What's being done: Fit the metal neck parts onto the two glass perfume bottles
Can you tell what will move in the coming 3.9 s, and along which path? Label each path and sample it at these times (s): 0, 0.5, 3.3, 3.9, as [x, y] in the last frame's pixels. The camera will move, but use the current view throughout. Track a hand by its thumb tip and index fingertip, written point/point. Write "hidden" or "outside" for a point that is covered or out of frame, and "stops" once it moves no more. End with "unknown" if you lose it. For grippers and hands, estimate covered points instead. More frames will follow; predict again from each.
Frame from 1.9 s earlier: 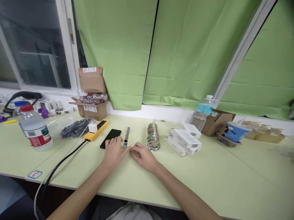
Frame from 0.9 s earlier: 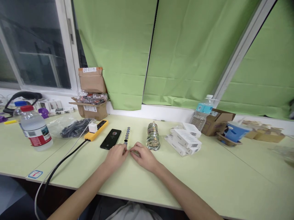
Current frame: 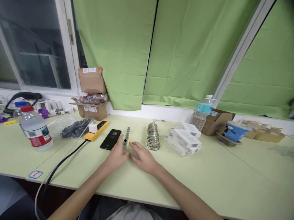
left hand: [127, 150]/[124, 135] [128, 153]/[125, 135] [147, 122]/[150, 123] [143, 128]/[146, 128]
right hand: [132, 156]/[128, 144] [128, 160]/[126, 144] [160, 123]/[154, 123] [166, 132]/[159, 130]

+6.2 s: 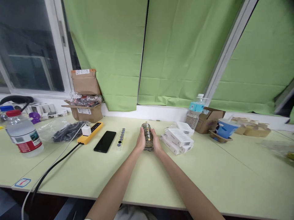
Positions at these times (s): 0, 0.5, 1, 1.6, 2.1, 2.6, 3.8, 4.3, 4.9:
green-tinted glass perfume bottle: [148, 144] [148, 144] [148, 144] [148, 145] [148, 145] [148, 145] [158, 142] [160, 140] [158, 138]
left hand: [142, 127]/[148, 127] [142, 128]/[145, 127] [146, 131]/[150, 132] [143, 129]/[147, 135] [145, 129]/[148, 136] [148, 132]/[145, 142] [147, 148]/[143, 143] [150, 145]/[143, 131] [150, 144]/[146, 128]
right hand: [153, 129]/[147, 129] [154, 131]/[152, 131] [152, 137]/[151, 134] [152, 139]/[151, 135] [153, 140]/[152, 135] [154, 142]/[153, 135] [158, 145]/[159, 136] [160, 142]/[161, 135] [158, 140]/[160, 133]

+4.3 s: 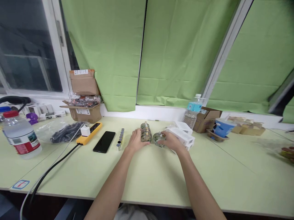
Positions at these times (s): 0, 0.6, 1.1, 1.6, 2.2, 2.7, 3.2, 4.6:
green-tinted glass perfume bottle: [159, 139] [157, 137] [156, 138] [150, 140] stops
amber-tinted glass perfume bottle: [146, 136] [146, 135] [145, 136] [139, 137] stops
green-tinted glass perfume bottle: [145, 129] [145, 129] [145, 129] [145, 129] [145, 129] [145, 129] [148, 128] [154, 130]
pink-tinted glass perfume bottle: [145, 125] [145, 125] [145, 125] [145, 125] [145, 125] [145, 125] [144, 123] [142, 147]
left hand: [150, 145]/[143, 131] [150, 144]/[145, 128] [149, 146]/[145, 130] [144, 148]/[141, 130] [144, 138]/[140, 128] [137, 121]/[138, 116] [145, 126]/[147, 121] [140, 151]/[140, 147]
right hand: [159, 142]/[160, 135] [157, 140]/[159, 133] [157, 142]/[155, 133] [149, 143]/[150, 134] [154, 141]/[154, 132] [148, 130]/[148, 126] [147, 133]/[147, 127] [153, 135]/[151, 129]

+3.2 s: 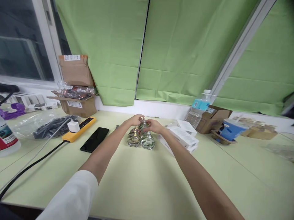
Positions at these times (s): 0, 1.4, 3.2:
green-tinted glass perfume bottle: [145, 128] [150, 132] [145, 135]
pink-tinted glass perfume bottle: [142, 121] [135, 153] [133, 144]
left hand: [142, 123]/[145, 118] [134, 155]/[134, 149] [141, 156]/[134, 129]
right hand: [144, 131]/[145, 125] [151, 134]/[149, 127] [154, 127]/[145, 127]

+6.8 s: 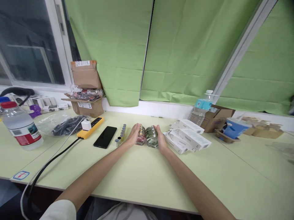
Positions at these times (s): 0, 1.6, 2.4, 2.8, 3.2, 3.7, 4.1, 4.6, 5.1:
silver metal neck collar: [117, 142] [117, 142] [117, 142] [117, 142] [123, 146] [124, 151] [124, 152] [126, 150] [124, 153]
right hand: [158, 126]/[152, 126] [160, 126]/[153, 126] [131, 151]/[128, 151] [127, 157]/[131, 163] [126, 152]/[129, 151] [126, 154]/[123, 149] [125, 155]/[122, 148] [126, 152]/[125, 145] [125, 153]/[122, 146]

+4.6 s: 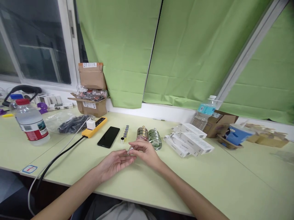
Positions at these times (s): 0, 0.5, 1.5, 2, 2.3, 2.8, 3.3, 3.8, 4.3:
silver metal neck collar: [130, 150] [128, 153] hidden hidden hidden hidden hidden [136, 152] [136, 152]
left hand: [129, 152]/[132, 152] [124, 147]/[131, 151] [132, 153]/[130, 156] [130, 149]/[131, 156] [130, 149]/[133, 154] [130, 150]/[133, 150] [128, 147]/[131, 150] [135, 162]/[136, 159] [134, 162]/[137, 160]
right hand: [130, 153]/[128, 145] [129, 153]/[126, 147] [134, 152]/[132, 150] [126, 158]/[127, 155] [129, 157]/[127, 157] [131, 154]/[127, 151] [132, 152]/[128, 150] [162, 128]/[160, 127] [157, 126]/[156, 125]

